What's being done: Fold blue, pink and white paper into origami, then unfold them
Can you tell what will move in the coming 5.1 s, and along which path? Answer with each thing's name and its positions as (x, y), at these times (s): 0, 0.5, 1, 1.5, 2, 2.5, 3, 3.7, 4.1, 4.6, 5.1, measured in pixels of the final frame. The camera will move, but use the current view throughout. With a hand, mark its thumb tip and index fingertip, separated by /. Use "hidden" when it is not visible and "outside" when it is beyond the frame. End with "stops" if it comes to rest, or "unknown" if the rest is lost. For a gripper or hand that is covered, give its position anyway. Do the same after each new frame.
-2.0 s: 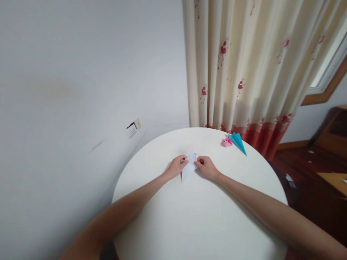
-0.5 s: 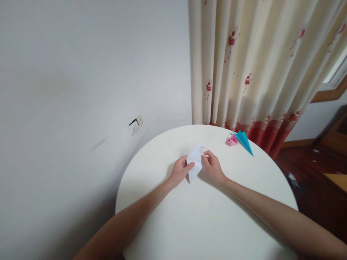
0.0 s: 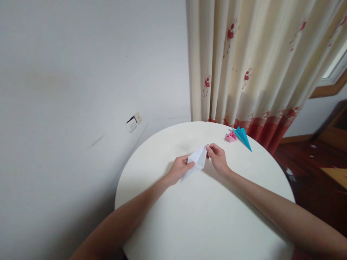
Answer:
left hand: (196, 163)/(196, 162) (197, 164)/(196, 164) (194, 159)/(193, 159) (190, 155)/(194, 154) (195, 159)/(195, 154) (193, 158)/(194, 153) (198, 166)/(197, 152) (192, 161)/(192, 153) (193, 162)/(193, 154) stops
right hand: (207, 147)/(206, 149) (209, 146)/(207, 153) (203, 151)/(201, 156) (199, 157)/(199, 160) (199, 157)/(199, 159) (201, 157)/(202, 158) (201, 157)/(202, 158) (196, 159)/(198, 158) stops

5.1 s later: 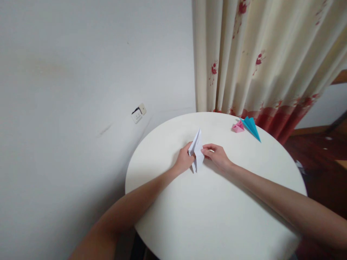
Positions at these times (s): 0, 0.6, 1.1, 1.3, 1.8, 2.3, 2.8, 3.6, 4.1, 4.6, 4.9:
white origami paper: (196, 150) (197, 151) (199, 149) (198, 149) (196, 150) (199, 148) (203, 146) (201, 150) (205, 151) (201, 149) (200, 149)
left hand: (198, 154)/(200, 145) (198, 153)/(194, 138) (192, 150)/(195, 138) (192, 149)/(194, 138) (195, 150)/(194, 136) (198, 147)/(195, 140) (200, 150)/(202, 148) (200, 147)/(199, 149) (200, 147)/(199, 145) (197, 145)/(195, 141) (198, 145)/(195, 138)
right hand: (201, 150)/(202, 149) (204, 149)/(206, 146) (207, 146)/(208, 144) (207, 145)/(207, 146) (203, 151)/(205, 157) (205, 148)/(205, 153) (205, 149)/(205, 150) (203, 149)/(204, 150) (204, 148)/(202, 145) (204, 146)/(203, 147) (205, 148)/(205, 144)

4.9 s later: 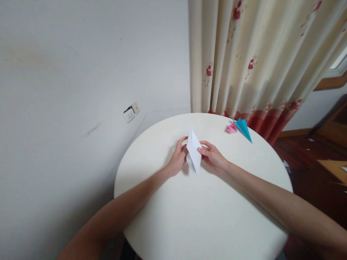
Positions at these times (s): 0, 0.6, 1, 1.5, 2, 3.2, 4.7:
white origami paper: (194, 150) (199, 144) (199, 144) (204, 140) (197, 147) (196, 146) (194, 156)
left hand: (191, 146)/(189, 139) (194, 149)/(194, 155) (195, 150)/(193, 146) (199, 158)/(195, 158) (193, 147)/(191, 147) (190, 151)/(192, 138) (186, 152)/(189, 150)
right hand: (198, 149)/(198, 145) (203, 144)/(203, 144) (203, 144)/(205, 143) (207, 141)/(210, 140) (198, 149)/(198, 147) (194, 151)/(194, 154) (198, 154)/(201, 152)

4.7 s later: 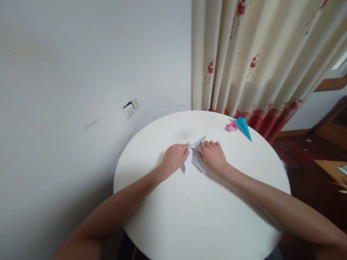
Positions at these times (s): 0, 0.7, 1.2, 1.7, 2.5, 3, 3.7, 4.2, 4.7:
white origami paper: (195, 153) (195, 142) (182, 134) (190, 141) (198, 136) (199, 136) (195, 141) (191, 139) (184, 145)
left hand: (186, 148)/(189, 147) (185, 145)/(185, 134) (179, 140)/(176, 138) (183, 146)/(181, 144) (188, 144)/(191, 139) (192, 145)/(190, 135) (184, 139)/(185, 135) (177, 141)/(178, 144) (176, 142)/(166, 129)
right hand: (198, 151)/(202, 149) (212, 138)/(211, 141) (207, 139)/(208, 130) (203, 143)/(201, 143) (197, 146)/(200, 150) (196, 146)/(198, 149) (194, 153)/(195, 148) (202, 150)/(199, 150) (203, 151)/(199, 152)

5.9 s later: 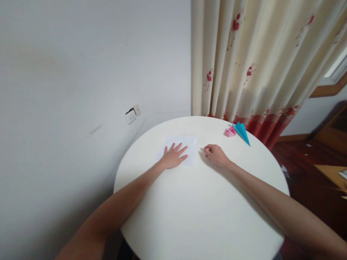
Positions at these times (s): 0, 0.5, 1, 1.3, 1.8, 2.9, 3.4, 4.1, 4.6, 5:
white origami paper: (180, 148) (160, 142) (151, 147) stops
blue origami paper: (241, 132) (246, 129) (245, 129) (231, 114) (188, 136) (208, 145) (201, 138) (201, 141) (191, 139) (195, 141)
left hand: (186, 155)/(187, 147) (166, 149)/(161, 140) (187, 152)/(189, 144) (192, 151)/(191, 141) (192, 151)/(190, 155) (194, 154)/(194, 150) (186, 145)/(184, 142) (186, 146)/(184, 146) (174, 140)/(174, 140) (182, 145)/(182, 143)
right hand: (205, 149)/(204, 150) (246, 134)/(247, 130) (249, 137)/(250, 137) (225, 133)/(224, 136) (193, 153)/(192, 157) (196, 152)/(198, 153) (196, 152)/(199, 152) (195, 152)/(197, 153) (208, 142)/(212, 142) (202, 147)/(198, 147)

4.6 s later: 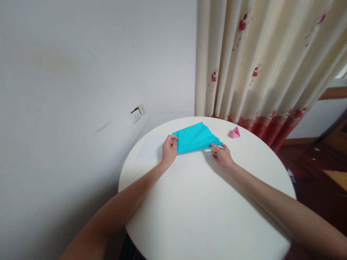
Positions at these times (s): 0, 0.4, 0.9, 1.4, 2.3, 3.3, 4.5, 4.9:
blue origami paper: (195, 139) (199, 141) (199, 141) (198, 141) (201, 143) (198, 165) (199, 168) (197, 185)
left hand: (177, 140)/(178, 139) (186, 145)/(186, 143) (186, 145)/(185, 142) (186, 145)/(185, 142) (186, 140)/(184, 140) (189, 147)/(189, 143) (185, 148)/(187, 145) (191, 157)/(191, 159)
right hand: (212, 142)/(216, 142) (206, 147)/(202, 147) (198, 160)/(197, 156) (202, 154)/(201, 157) (223, 134)/(224, 136) (209, 147)/(208, 146) (212, 146)/(209, 146) (203, 156)/(199, 155)

